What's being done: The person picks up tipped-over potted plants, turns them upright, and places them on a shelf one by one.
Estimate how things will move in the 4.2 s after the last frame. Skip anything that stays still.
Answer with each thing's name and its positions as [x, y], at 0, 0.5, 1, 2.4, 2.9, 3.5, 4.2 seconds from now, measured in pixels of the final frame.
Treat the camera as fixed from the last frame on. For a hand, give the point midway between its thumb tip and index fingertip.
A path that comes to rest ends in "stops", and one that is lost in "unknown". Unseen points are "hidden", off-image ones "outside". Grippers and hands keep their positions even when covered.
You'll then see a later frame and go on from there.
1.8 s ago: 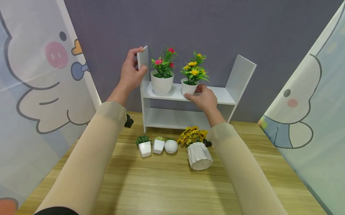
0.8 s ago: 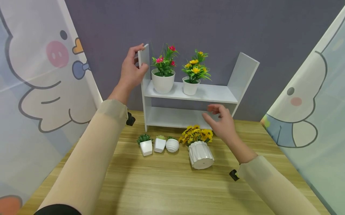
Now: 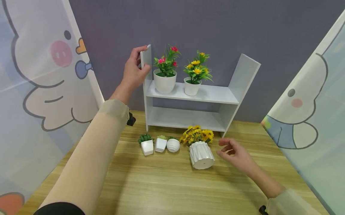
right hand: [220, 149] [213, 158] [206, 156] [207, 157] [210, 160] [212, 159] [212, 159]

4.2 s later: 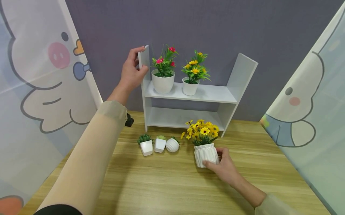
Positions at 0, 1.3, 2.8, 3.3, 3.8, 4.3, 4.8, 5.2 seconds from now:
sunflowers in a ribbed white pot: [204, 144] [208, 143] [202, 135] [202, 135] [202, 136] [202, 136] [201, 135] [204, 134]
right hand: [211, 159] [214, 160] [205, 147] [204, 147] [201, 147] [199, 147] [199, 148] [204, 147]

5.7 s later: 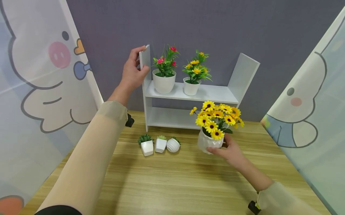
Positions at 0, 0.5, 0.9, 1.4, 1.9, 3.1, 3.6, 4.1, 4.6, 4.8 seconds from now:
sunflowers in a ribbed white pot: [215, 127] [233, 105] [238, 88] [234, 77] [229, 77] [226, 75] stops
right hand: [214, 142] [228, 120] [233, 103] [229, 91] [225, 89] [224, 87] [225, 87] [226, 86] [229, 91] [229, 98]

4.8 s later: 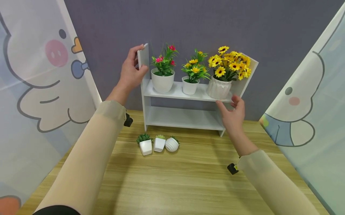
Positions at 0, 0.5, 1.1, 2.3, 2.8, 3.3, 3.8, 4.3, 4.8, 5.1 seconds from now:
right hand: [228, 97] [217, 125] [198, 147] [172, 148] [176, 145] [177, 143] [173, 143] [171, 147] [175, 147] [176, 148]

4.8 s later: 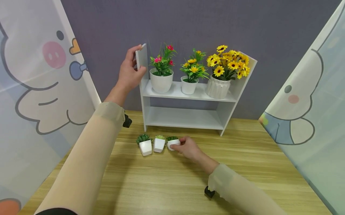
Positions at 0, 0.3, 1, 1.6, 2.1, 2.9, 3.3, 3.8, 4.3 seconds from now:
succulent in a round white pot: [174, 143] [174, 144] [177, 145] [176, 144] [176, 143] [184, 139] [200, 130] [214, 125] [216, 123]
right hand: [174, 147] [176, 148] [178, 150] [178, 149] [177, 149] [185, 142] [201, 133] [216, 127] [219, 125]

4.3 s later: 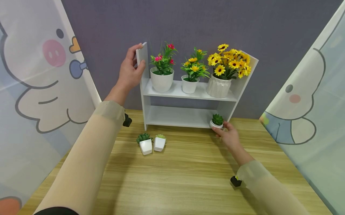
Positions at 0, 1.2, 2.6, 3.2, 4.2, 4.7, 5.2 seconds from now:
right hand: [219, 124] [216, 122] [190, 147] [168, 148] [159, 145] [160, 145] [162, 145]

